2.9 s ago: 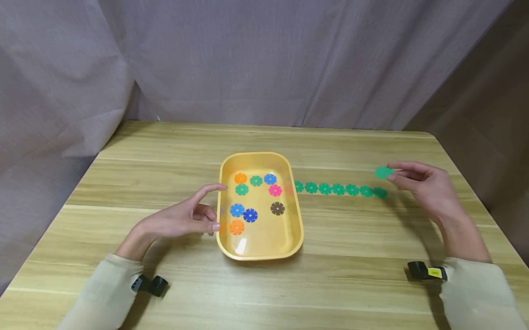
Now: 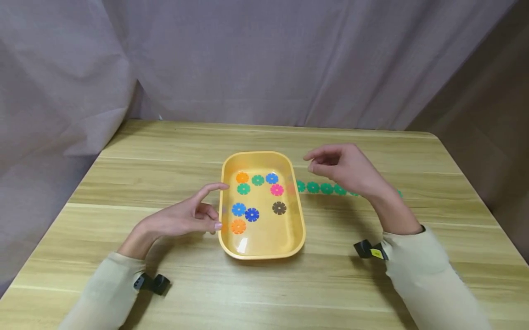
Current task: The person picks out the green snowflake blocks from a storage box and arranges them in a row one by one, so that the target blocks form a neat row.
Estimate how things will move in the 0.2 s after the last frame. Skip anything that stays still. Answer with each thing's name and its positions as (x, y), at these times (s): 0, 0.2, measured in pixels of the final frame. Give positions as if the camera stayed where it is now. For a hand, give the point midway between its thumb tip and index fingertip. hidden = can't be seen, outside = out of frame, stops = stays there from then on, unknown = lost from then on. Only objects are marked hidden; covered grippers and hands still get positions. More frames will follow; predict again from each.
right hand: (316, 164) (302, 167)

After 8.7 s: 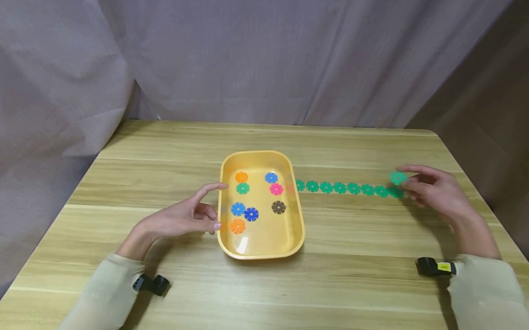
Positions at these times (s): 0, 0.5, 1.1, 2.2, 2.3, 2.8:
green snowflake block: (398, 178) (408, 184) (412, 190) (408, 193) stops
right hand: (404, 176) (412, 181) (416, 187) (415, 167) (406, 164) unknown

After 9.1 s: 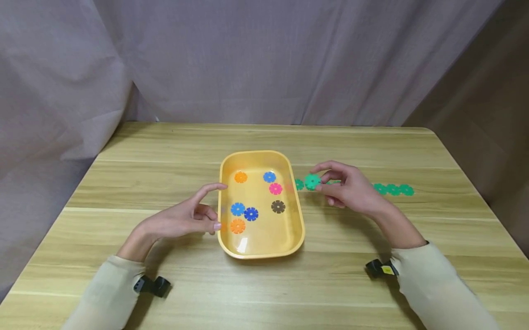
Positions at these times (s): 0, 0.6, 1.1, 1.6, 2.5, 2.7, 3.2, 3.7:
green snowflake block: (312, 182) (332, 183) (343, 183) (366, 179) (413, 177) (417, 179) (424, 186) hidden
right hand: (321, 180) (340, 181) (352, 181) (375, 179) (419, 176) (422, 178) (431, 184) unknown

